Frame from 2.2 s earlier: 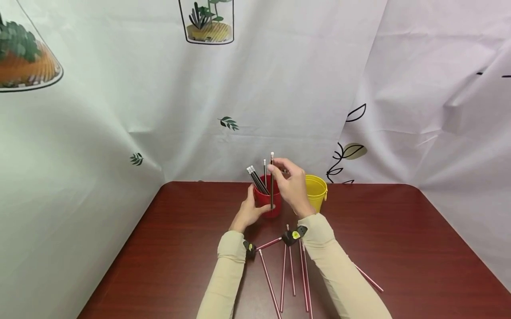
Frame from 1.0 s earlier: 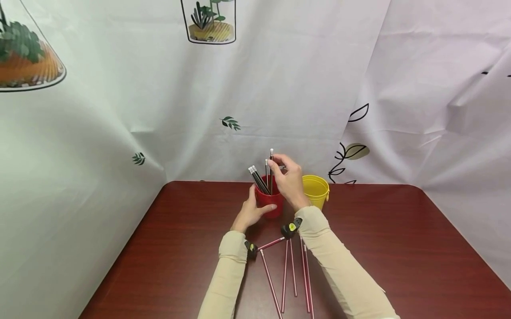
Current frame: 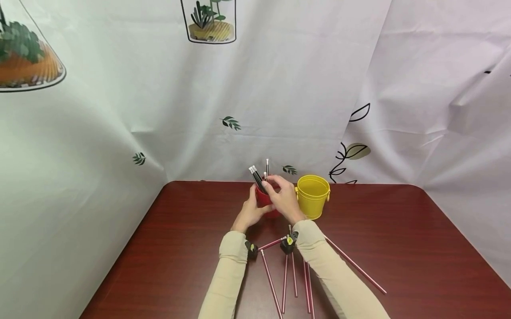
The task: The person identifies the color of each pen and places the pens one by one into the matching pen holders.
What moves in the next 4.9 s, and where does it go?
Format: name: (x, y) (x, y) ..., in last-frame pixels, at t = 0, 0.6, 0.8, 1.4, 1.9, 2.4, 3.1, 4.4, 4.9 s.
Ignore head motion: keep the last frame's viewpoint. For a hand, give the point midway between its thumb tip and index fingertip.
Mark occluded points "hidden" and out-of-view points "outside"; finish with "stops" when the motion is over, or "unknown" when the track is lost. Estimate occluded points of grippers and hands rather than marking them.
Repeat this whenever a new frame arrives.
left hand: (263, 194) (264, 195) (264, 195) (263, 195) (263, 195) (263, 195) (265, 209) (277, 244) (278, 240)
right hand: (260, 182) (261, 185) (265, 185) (289, 187) (312, 189) (325, 188) (317, 191) stops

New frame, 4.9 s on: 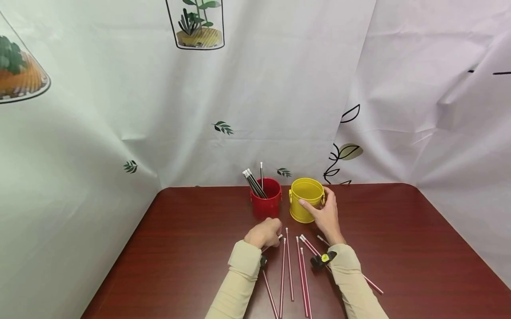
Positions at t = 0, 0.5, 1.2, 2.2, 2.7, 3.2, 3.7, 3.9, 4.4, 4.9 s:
red pencil with white eraser: (263, 251) (261, 244) (266, 218) (269, 209) (276, 191) (293, 166) (297, 169) (297, 169) (297, 180) (296, 187)
left hand: (273, 244) (277, 227) (275, 197) (272, 189) (278, 168) (294, 143) (298, 147) (297, 147) (298, 163) (296, 176)

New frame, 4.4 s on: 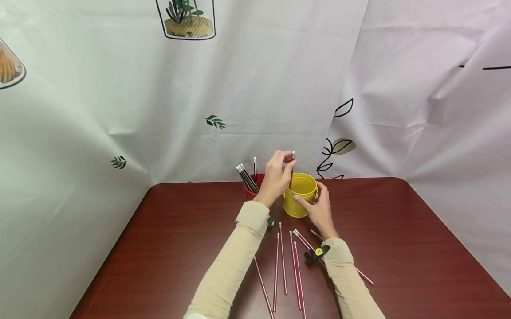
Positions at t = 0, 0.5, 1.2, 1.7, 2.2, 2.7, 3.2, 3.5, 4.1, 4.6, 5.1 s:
red pencil with white eraser: (291, 176) (290, 184) (291, 186) (307, 186) stops
red pencil with white eraser: (263, 284) (263, 284) (263, 284) (263, 284) (263, 284) (263, 284) (264, 287) (265, 284) (257, 279) (254, 261) (256, 246)
left hand: (292, 158) (290, 171) (289, 177) (283, 191) (259, 217) (251, 245) (254, 261) (256, 252) (257, 245) (259, 239) (256, 222)

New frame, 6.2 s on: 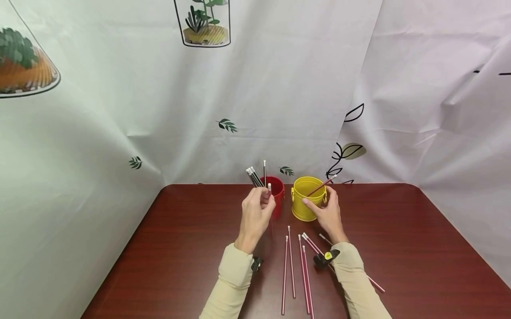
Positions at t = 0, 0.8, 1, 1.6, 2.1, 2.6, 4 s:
red pencil with white eraser: (269, 217) (271, 210) (273, 201) (286, 179) (295, 164) (302, 172) (309, 182)
left hand: (268, 196) (270, 191) (271, 183) (286, 161) (295, 147) (302, 157) (292, 198)

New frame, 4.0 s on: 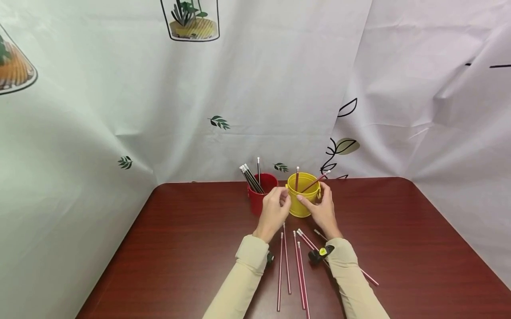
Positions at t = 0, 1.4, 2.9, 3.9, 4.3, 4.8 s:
red pencil with white eraser: (280, 271) (279, 272) (275, 260) (283, 207) (285, 195) (288, 179)
left hand: (286, 195) (279, 248) (279, 240) (281, 188) (284, 177) (287, 161)

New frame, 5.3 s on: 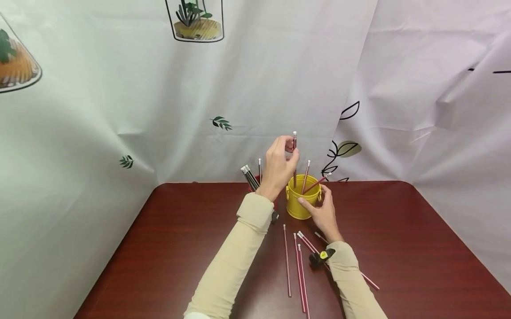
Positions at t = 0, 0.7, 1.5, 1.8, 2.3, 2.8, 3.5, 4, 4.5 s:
red pencil with white eraser: (295, 163) (300, 176) (297, 186) (294, 185) (297, 178) stops
red pencil with white eraser: (287, 261) (287, 261) (287, 261) (287, 261) (287, 261) (286, 262) (282, 262) (284, 252) (286, 231)
left hand: (294, 145) (299, 168) (294, 185) (289, 191) (279, 218) (282, 239) (283, 238) (286, 231) (285, 211)

